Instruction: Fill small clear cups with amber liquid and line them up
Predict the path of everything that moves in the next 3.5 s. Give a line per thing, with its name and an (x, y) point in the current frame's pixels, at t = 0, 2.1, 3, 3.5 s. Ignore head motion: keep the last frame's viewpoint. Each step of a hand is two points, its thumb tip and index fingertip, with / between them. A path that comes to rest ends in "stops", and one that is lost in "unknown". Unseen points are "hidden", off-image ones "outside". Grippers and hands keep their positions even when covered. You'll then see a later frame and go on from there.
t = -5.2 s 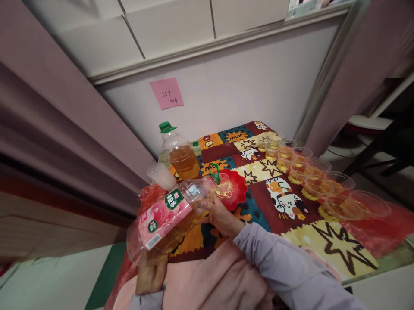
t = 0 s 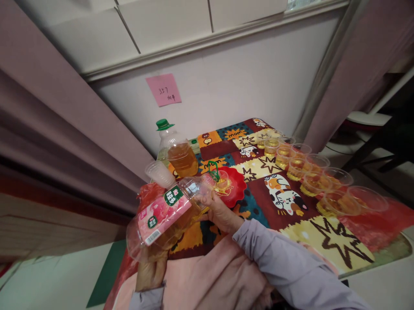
open plastic bottle with pink label: (168, 214) (178, 215) (169, 220) (165, 221)
left hand: (150, 232)/(151, 222) (139, 240)/(157, 222) (170, 245)/(144, 210) (170, 243)/(144, 211)
right hand: (198, 200)/(195, 185) (194, 215)/(203, 182) (212, 182)/(214, 168) (218, 185)/(215, 173)

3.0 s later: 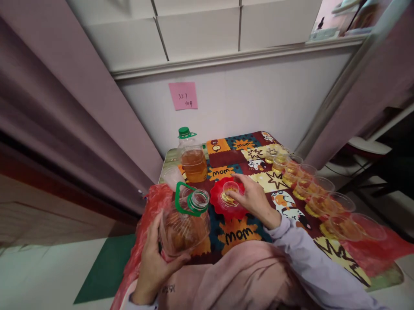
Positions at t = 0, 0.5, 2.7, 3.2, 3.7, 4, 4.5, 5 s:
open plastic bottle with pink label: (184, 226) (179, 225) hidden (191, 239) (187, 235) (180, 227) (178, 226) (177, 222)
small clear plastic cup: (230, 194) (229, 193) (258, 156) (259, 160) stops
small clear plastic cup: hidden hidden (190, 196) (190, 196) (216, 193) (230, 191) stops
right hand: (226, 193)/(228, 178) (228, 195)/(226, 182) (252, 157)/(259, 145) (222, 175)/(221, 170) unknown

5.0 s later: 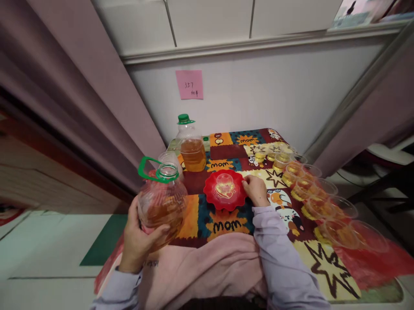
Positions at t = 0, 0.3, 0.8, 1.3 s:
open plastic bottle with pink label: (166, 204) (165, 202) (175, 199) (177, 199)
right hand: (243, 181)/(243, 183) (246, 177)/(246, 176) (226, 184)/(225, 183) (229, 184)/(227, 185)

